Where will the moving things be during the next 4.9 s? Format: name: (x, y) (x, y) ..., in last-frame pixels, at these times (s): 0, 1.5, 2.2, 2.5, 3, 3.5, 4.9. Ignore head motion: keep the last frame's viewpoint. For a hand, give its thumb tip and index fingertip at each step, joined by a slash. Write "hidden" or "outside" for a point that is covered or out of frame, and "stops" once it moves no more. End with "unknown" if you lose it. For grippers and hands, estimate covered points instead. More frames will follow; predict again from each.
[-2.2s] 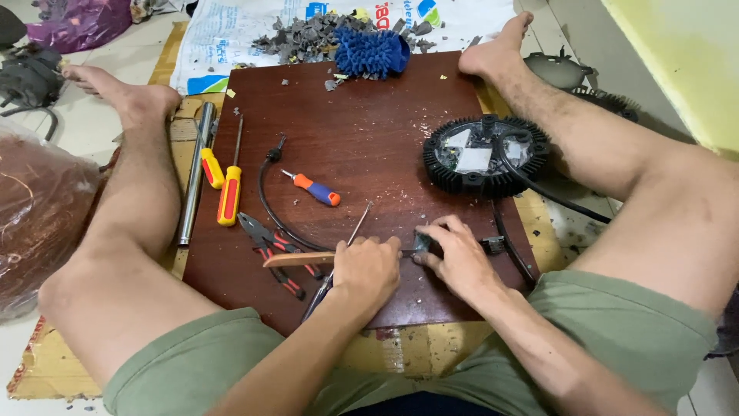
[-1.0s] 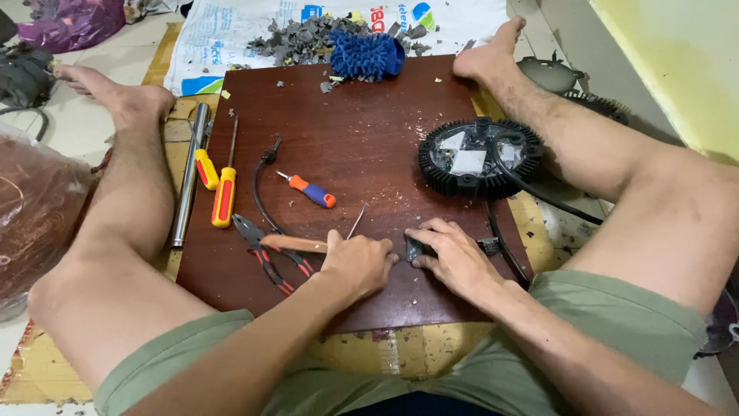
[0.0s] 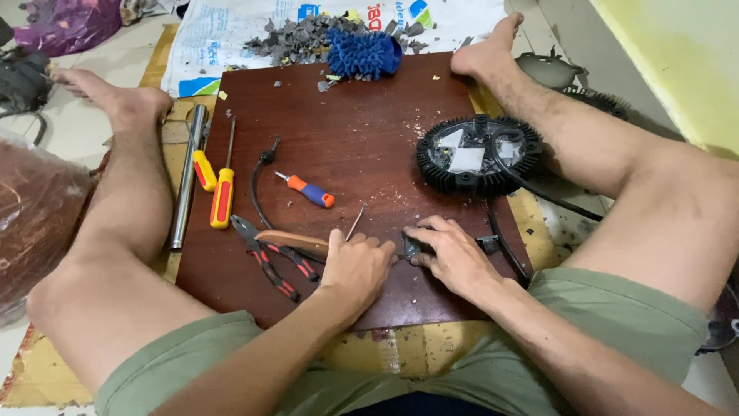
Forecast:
wooden-handled knife: (314, 244) (315, 295) (317, 308) (314, 294) (309, 291) (316, 293) (317, 288)
left hand: (385, 255)/(382, 259) (384, 263)/(374, 270) (387, 263)/(378, 267) (383, 265)/(381, 268) (383, 261)/(374, 269) (385, 263)/(377, 274) (382, 260)/(382, 273)
right hand: (411, 262)/(403, 235) (407, 266)/(417, 240) stops

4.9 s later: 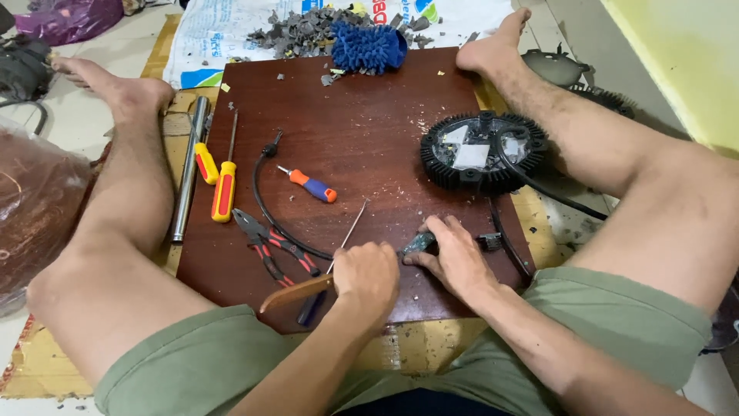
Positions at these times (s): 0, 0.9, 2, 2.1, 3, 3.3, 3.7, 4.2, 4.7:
wooden-handled knife: (318, 283) (320, 324) (323, 297) (329, 293) (323, 297) (319, 318) (324, 317) (321, 295) (401, 259)
right hand: (407, 263)/(419, 234) (404, 261)/(421, 231) (421, 251)/(421, 254) (421, 251)/(421, 254) (421, 253)/(421, 253) (419, 252)/(420, 252) (419, 249)/(422, 256) stops

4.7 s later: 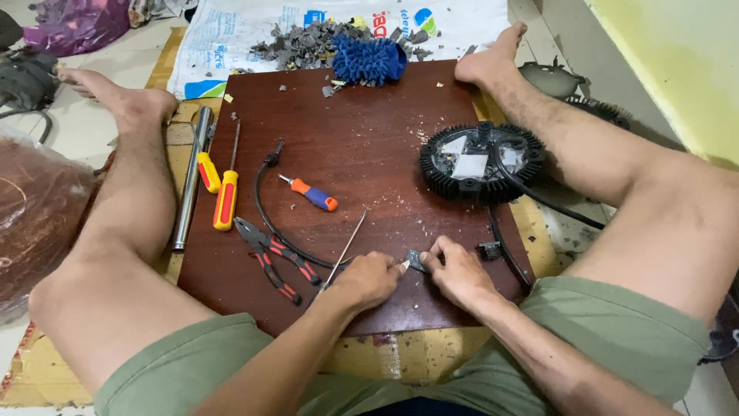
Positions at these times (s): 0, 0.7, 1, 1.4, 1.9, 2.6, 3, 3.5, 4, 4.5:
wooden-handled knife: (402, 268) (322, 312) (317, 298) (316, 311) (321, 307) (329, 301) (318, 305) (304, 310) (327, 270) (307, 282)
left hand: (398, 266)/(396, 272) (396, 274)/(393, 275) (393, 284)/(397, 281) (395, 266)/(389, 272) (398, 269)/(388, 276) (392, 261)/(391, 272) (402, 259)/(391, 264) (409, 260)/(390, 264) (397, 260)/(392, 267) (376, 270)/(381, 273)

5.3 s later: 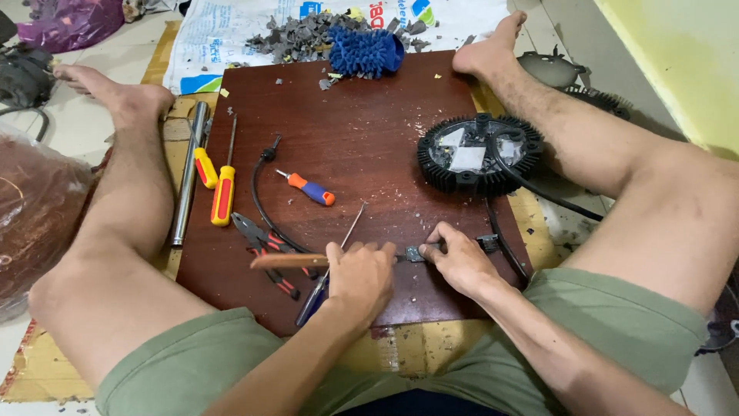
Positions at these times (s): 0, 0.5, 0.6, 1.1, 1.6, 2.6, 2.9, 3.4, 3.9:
wooden-handled knife: (314, 260) (317, 262) (320, 259) (322, 248) (328, 249) (403, 263) (324, 290) (400, 264) (385, 248)
small circuit board: (416, 253) (415, 253) (415, 252) (416, 254) (417, 255) (417, 253) (414, 260) (412, 257) (407, 267)
left hand: (384, 261)/(388, 266) (380, 260)/(387, 269) (381, 256)/(388, 266) (384, 251)/(385, 258) (391, 270)/(396, 268) (400, 269)/(396, 275) (388, 248)/(380, 254) (397, 271)/(383, 276) (392, 256)/(384, 270)
right hand: (422, 251)/(424, 246) (423, 249)/(426, 245) (422, 249)/(426, 245) (422, 250)/(425, 248) (422, 250)/(424, 247) (422, 249)/(425, 250) (418, 257)/(422, 253) (417, 254)/(422, 252) (415, 265)/(419, 264)

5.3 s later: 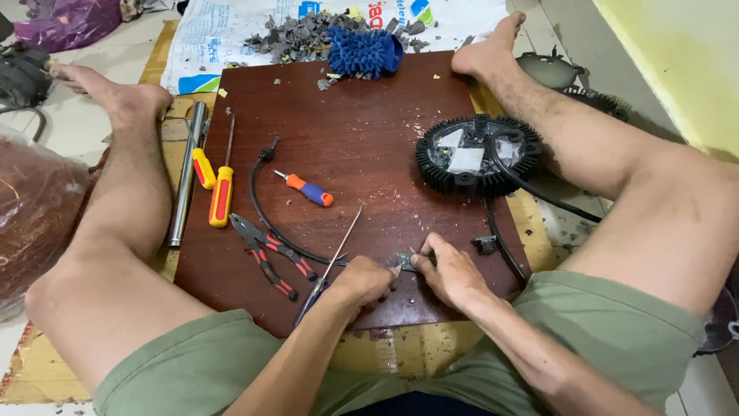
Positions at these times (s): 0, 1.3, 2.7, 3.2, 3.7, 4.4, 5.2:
wooden-handled knife: (394, 272) (314, 312) (323, 295) (398, 269) (292, 329) (313, 303) (310, 277)
left hand: (397, 279)/(389, 289) (386, 272)/(375, 277) (383, 249)/(381, 263) (396, 269)/(380, 277) (377, 251)/(366, 261) (373, 267)/(372, 277) (382, 266)/(384, 273)

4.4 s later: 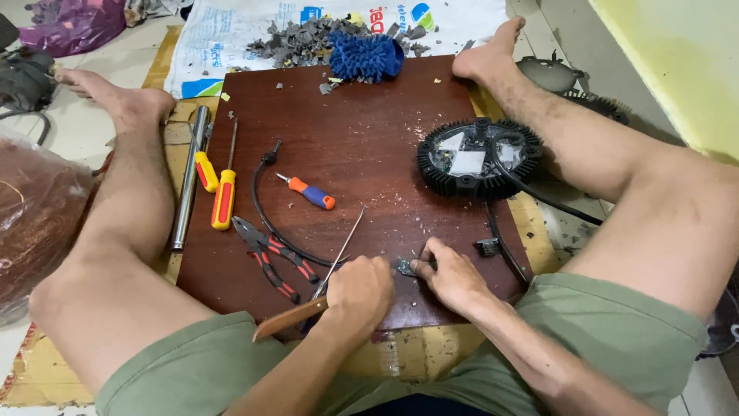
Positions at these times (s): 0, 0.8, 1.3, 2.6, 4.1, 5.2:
wooden-handled knife: (314, 306) (311, 281) (310, 277) (311, 281) (281, 319) (306, 309)
left hand: (374, 270)/(374, 280) (383, 269)/(385, 276) (381, 267)/(383, 276) (388, 267)/(387, 274) (391, 274)/(388, 278) (380, 275)/(371, 277)

